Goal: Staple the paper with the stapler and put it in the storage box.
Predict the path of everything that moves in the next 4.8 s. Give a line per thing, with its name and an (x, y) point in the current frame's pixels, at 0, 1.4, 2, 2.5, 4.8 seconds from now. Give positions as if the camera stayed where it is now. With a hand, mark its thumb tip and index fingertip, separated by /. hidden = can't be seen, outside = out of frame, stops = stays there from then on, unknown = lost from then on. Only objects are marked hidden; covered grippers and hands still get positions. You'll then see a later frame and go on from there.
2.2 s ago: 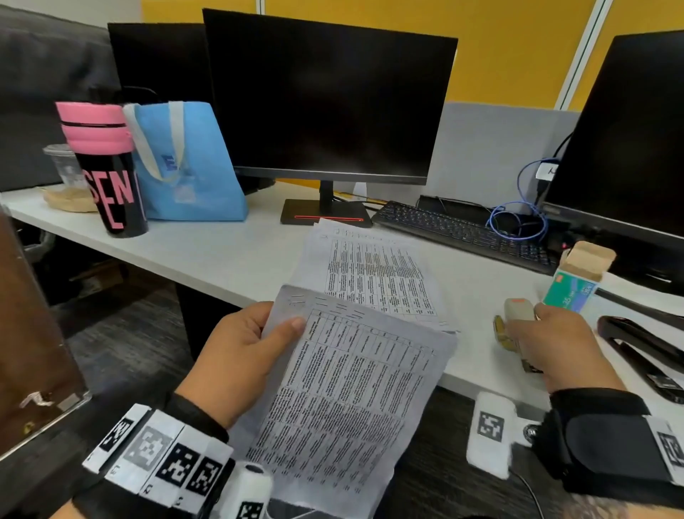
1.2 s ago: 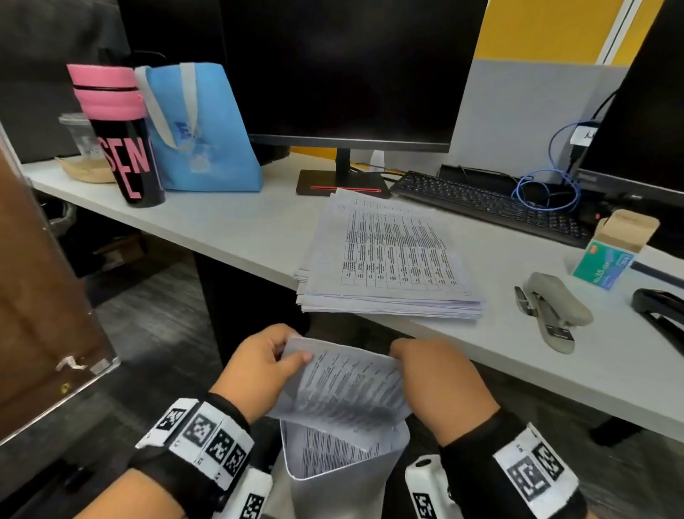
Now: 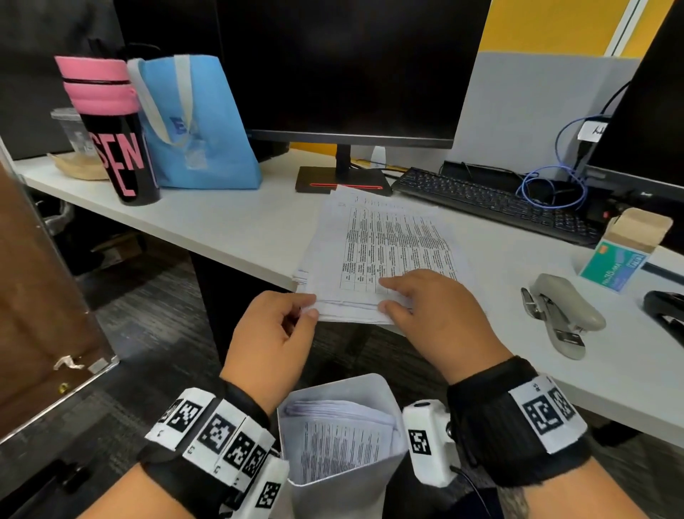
printed paper set: (385, 251) (387, 348) (370, 357) (395, 374) (447, 271)
light grey stapler: (564, 312) (564, 312) (546, 291) (534, 217) hidden
left hand: (311, 307)/(318, 294) (322, 282)/(327, 263) (335, 290)/(344, 279) (375, 303)/(388, 298) (412, 192)/(460, 159)
right hand: (383, 294)/(376, 269) (461, 296)/(454, 269) (554, 297)/(569, 322) (490, 196)/(478, 205) unknown

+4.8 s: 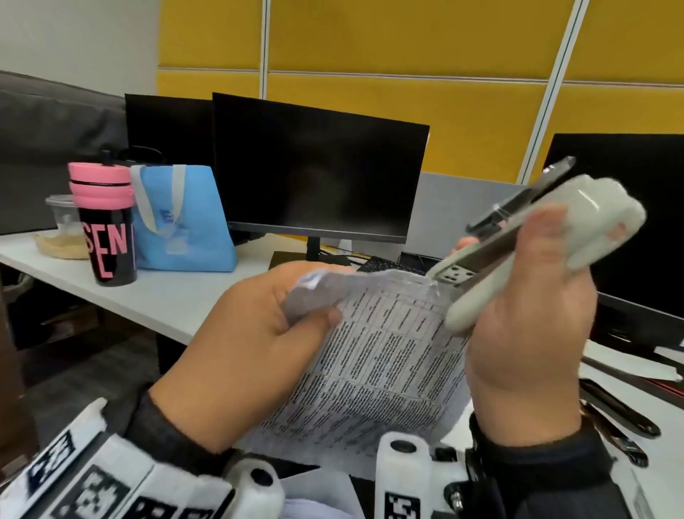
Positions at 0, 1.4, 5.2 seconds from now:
printed paper set: (369, 369) (274, 447) (333, 449)
left hand: (344, 309)/(373, 290) (287, 360)/(305, 349) (307, 456)/(307, 421)

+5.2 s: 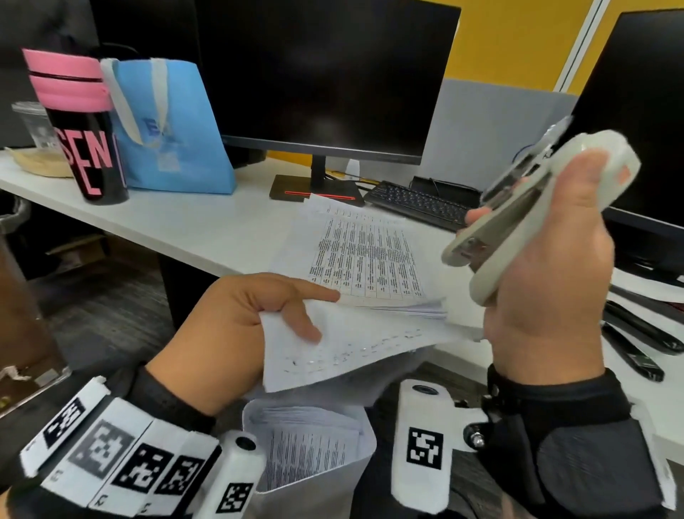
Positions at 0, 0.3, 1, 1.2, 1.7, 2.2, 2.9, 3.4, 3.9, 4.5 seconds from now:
printed paper set: (353, 348) (341, 351) (326, 340) (318, 363) (309, 406) (303, 450) stops
printed paper set: (361, 255) (361, 255) (361, 255) (361, 255) (361, 255) (361, 255) (351, 259) (359, 296) (369, 318) (360, 296)
light grey stapler: hidden (508, 245) (495, 288) (490, 305) (490, 305) (490, 305) (490, 305) (490, 305) (490, 305) hidden
left hand: (319, 361)/(318, 330) (303, 333)/(308, 322) (292, 298)/(296, 287) (286, 315)/(287, 308) (274, 381)/(280, 379) (276, 364)/(268, 319) (270, 314)/(273, 304) (248, 272)/(278, 321) (297, 363)/(271, 361) (250, 249)/(210, 228)

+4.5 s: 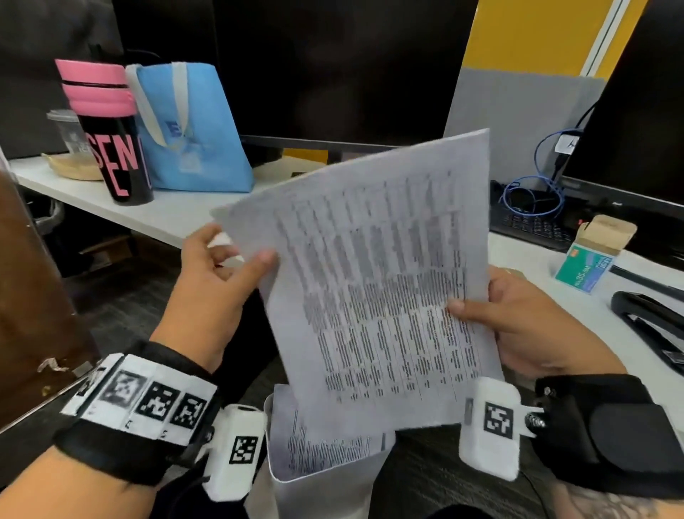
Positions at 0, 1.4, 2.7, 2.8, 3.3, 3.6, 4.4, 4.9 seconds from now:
printed paper set: (379, 289) (361, 382) (367, 342) (359, 357) hidden (368, 398) (347, 406) (368, 392)
light grey stapler: hidden (515, 190) (551, 198) (552, 197) (560, 191) (566, 187) (491, 193) (513, 198)
left hand: (270, 244)/(232, 225) (343, 283)/(343, 276) (344, 305)/(350, 273) (338, 302)/(346, 275) (334, 347)/(329, 325) (339, 291)/(350, 268) (351, 298)/(365, 274) (369, 340)/(380, 316)
right hand: (456, 316)/(432, 281) (490, 160)/(468, 172) (555, 161)/(510, 187) unknown

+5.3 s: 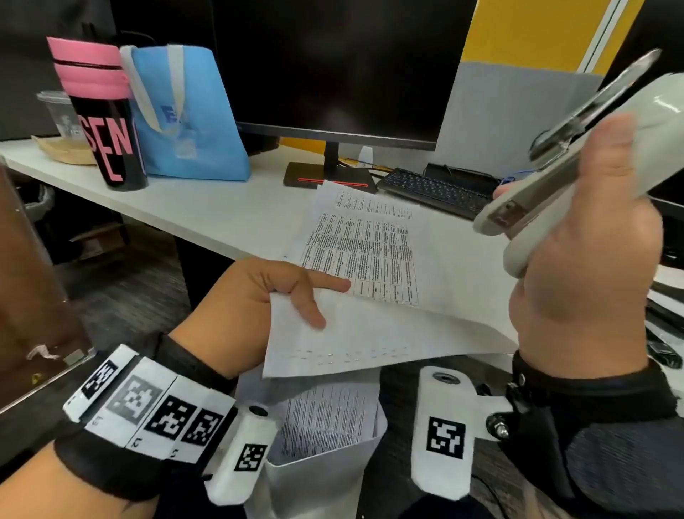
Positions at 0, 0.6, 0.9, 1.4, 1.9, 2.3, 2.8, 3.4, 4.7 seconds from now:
printed paper set: (369, 342) (368, 341) (362, 334) (362, 349) (370, 341) (365, 343) (349, 355) (339, 345) (323, 434)
light grey stapler: (518, 179) (532, 177) (494, 188) (492, 190) (526, 180) (562, 195) (513, 272) (510, 297) (510, 297)
left hand: (317, 342)/(322, 317) (331, 292)/(346, 271) (337, 290)/(353, 271) (361, 310)/(371, 283) (360, 321)/(366, 304) (325, 348)/(322, 333) (311, 294)/(315, 275) (291, 291)/(300, 277) (286, 346)/(268, 293)

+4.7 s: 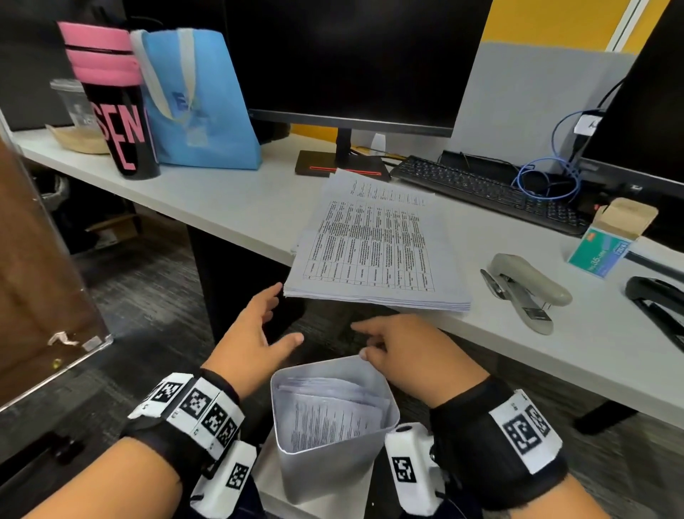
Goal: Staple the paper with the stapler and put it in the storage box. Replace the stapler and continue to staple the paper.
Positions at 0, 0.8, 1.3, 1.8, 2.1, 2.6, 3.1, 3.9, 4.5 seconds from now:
black stapler: (656, 306) (656, 306) outside (564, 235) (600, 260) (617, 266) (611, 257) (570, 257) (525, 238)
left hand: (300, 336)/(281, 282) (384, 300)/(388, 266) (424, 318)/(434, 268) (422, 268)/(422, 261) (421, 264)/(416, 264) (508, 298)/(534, 250) (507, 221)/(495, 187) (492, 266)/(497, 262) (468, 255)/(491, 247)
right hand: (361, 345)/(345, 317) (574, 257)/(597, 254) (680, 317)/outside (500, 245)/(493, 244) (554, 273)/(552, 272) (518, 299)/(514, 266) (516, 299)/(531, 291) (520, 293)/(535, 289) (595, 253)/(601, 243)

